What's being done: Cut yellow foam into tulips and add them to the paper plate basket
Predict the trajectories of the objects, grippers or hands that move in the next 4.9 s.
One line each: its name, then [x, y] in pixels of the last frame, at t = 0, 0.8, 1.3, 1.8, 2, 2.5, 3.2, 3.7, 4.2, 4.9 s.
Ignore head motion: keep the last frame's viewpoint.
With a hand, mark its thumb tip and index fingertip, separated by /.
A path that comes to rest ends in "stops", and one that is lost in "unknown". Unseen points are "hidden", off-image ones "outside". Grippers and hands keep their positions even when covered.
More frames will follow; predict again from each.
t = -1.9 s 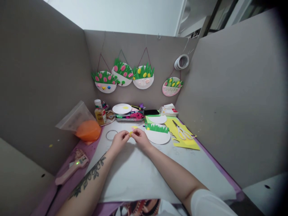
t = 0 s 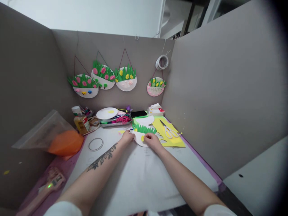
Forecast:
paper plate basket with green grass: [144, 135] [122, 141] [124, 143] [124, 143] [124, 143] [122, 144] [120, 146] [119, 137] [93, 123] [101, 127]
yellow foam tulip: [143, 139] [118, 132] [122, 133] [122, 133] [121, 133] [120, 135] [120, 134] [111, 128] [84, 125] [92, 127]
left hand: [136, 135]/[136, 133] [114, 146]/[113, 147] [117, 148]/[115, 149] [117, 149]/[116, 151] [117, 149]/[118, 150] [118, 151]/[115, 153] [116, 153]/[113, 156] [107, 143]/[104, 146] [88, 138]/[86, 134] [94, 139]/[93, 135]
right hand: [145, 138]/[146, 138] [123, 132]/[121, 134] [125, 133]/[124, 135] [125, 133]/[124, 135] [125, 133]/[124, 135] [122, 135]/[120, 135] [120, 137]/[122, 132] [134, 129]/[136, 126] [118, 167]/[113, 156] [119, 158]/[120, 142]

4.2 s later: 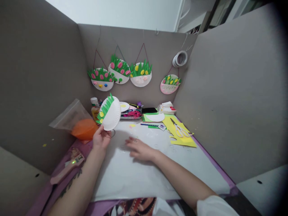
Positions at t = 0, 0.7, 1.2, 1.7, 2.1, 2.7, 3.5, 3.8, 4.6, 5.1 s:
paper plate basket with green grass: [110, 113] [117, 118] [130, 125] [135, 126] [134, 129] [152, 133] [153, 132] stops
yellow foam tulip: [102, 114] [108, 117] [121, 120] [127, 120] [126, 123] [144, 127] hidden hidden hidden hidden
yellow foam tulip cutout: [132, 126] [132, 126] [132, 126] [132, 126] [132, 126] [132, 126] [132, 126] [131, 127] [127, 128] [125, 133]
left hand: [104, 126]/[103, 122] [109, 128]/[109, 125] [121, 131]/[117, 134] [124, 134]/[124, 134] [120, 133]/[117, 127] [112, 136]/[114, 134] [117, 137]/[118, 138] [115, 137]/[118, 137] [114, 137]/[117, 137] [114, 139]/[116, 139]
right hand: [131, 155]/[126, 146] [130, 148]/[131, 134] [147, 128]/[143, 127] [147, 129]/[149, 130] [147, 129]/[147, 131] [162, 133]/[163, 130] [134, 129]/[133, 128] [131, 128]/[132, 126] [129, 127]/[128, 127] [131, 128]/[130, 126]

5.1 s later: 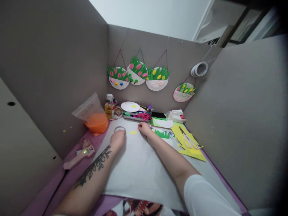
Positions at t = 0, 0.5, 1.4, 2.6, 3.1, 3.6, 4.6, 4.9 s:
thin tape roll: [120, 131] [120, 131] [120, 131] [120, 131] [121, 131] [136, 135] [141, 139] [122, 128]
left hand: [123, 137]/[124, 136] [123, 137]/[125, 136] [123, 137]/[125, 136] [124, 137]/[126, 135] [122, 135]/[122, 135] [132, 132]/[132, 134] [139, 138]/[140, 139] [126, 134]/[124, 134]

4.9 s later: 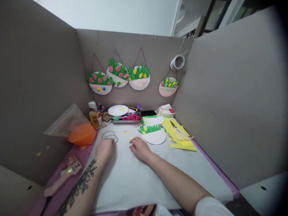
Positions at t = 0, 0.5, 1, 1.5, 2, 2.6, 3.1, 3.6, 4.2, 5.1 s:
yellow foam tulip cutout: [125, 132] [124, 133] [124, 134] [122, 140] [123, 137] [123, 137] [122, 138] [120, 137] [120, 136] [123, 138]
small yellow foam petal: hidden hidden hidden hidden hidden hidden [127, 136] [127, 144] [125, 148] [125, 148]
left hand: [115, 142]/[114, 142] [113, 145]/[113, 144] [113, 145]/[114, 144] [121, 138]/[120, 141] [121, 138]/[120, 139] [120, 139]/[119, 141] [119, 139]/[118, 142] [117, 138]/[117, 141] [117, 137]/[117, 140] [124, 138]/[123, 141]
right hand: [131, 146]/[129, 143] [124, 132]/[124, 130] [122, 134]/[123, 134] [121, 140]/[122, 136] [126, 137]/[126, 136] [124, 140]/[122, 134] [127, 139]/[125, 134] [128, 142]/[124, 142] [127, 142]/[124, 140] [124, 139]/[125, 137]

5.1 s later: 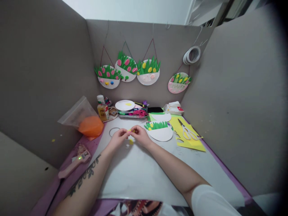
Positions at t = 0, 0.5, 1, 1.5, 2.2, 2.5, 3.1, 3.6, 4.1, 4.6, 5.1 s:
left hand: [130, 132]/[129, 135] [130, 132]/[129, 134] [128, 132]/[128, 133] [127, 132]/[127, 133] [130, 135]/[129, 130] [129, 133]/[130, 131] [129, 133]/[130, 130] [127, 133]/[129, 132] [128, 133]/[129, 131] [126, 130]/[125, 131] [130, 132]/[131, 132]

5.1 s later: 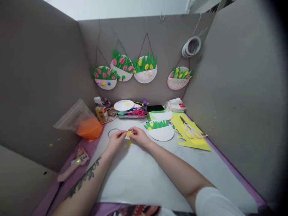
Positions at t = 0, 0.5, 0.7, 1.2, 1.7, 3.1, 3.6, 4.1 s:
yellow foam tulip cutout: [129, 134] [134, 131] [134, 130] [131, 130] [126, 126] [131, 130] stops
yellow foam tulip cutout: hidden hidden hidden hidden [134, 129] [133, 135] stops
left hand: [127, 133]/[129, 133] [133, 130]/[132, 134] [134, 130]/[133, 132] [129, 130]/[130, 131] [126, 127]/[126, 127] [131, 132]/[132, 132] [132, 132]/[134, 130] [132, 130]/[132, 129]
right hand: [129, 136]/[128, 132] [133, 133]/[135, 133] [134, 130]/[135, 131] [133, 129]/[132, 128] [136, 127]/[135, 127] [134, 131]/[132, 128] stops

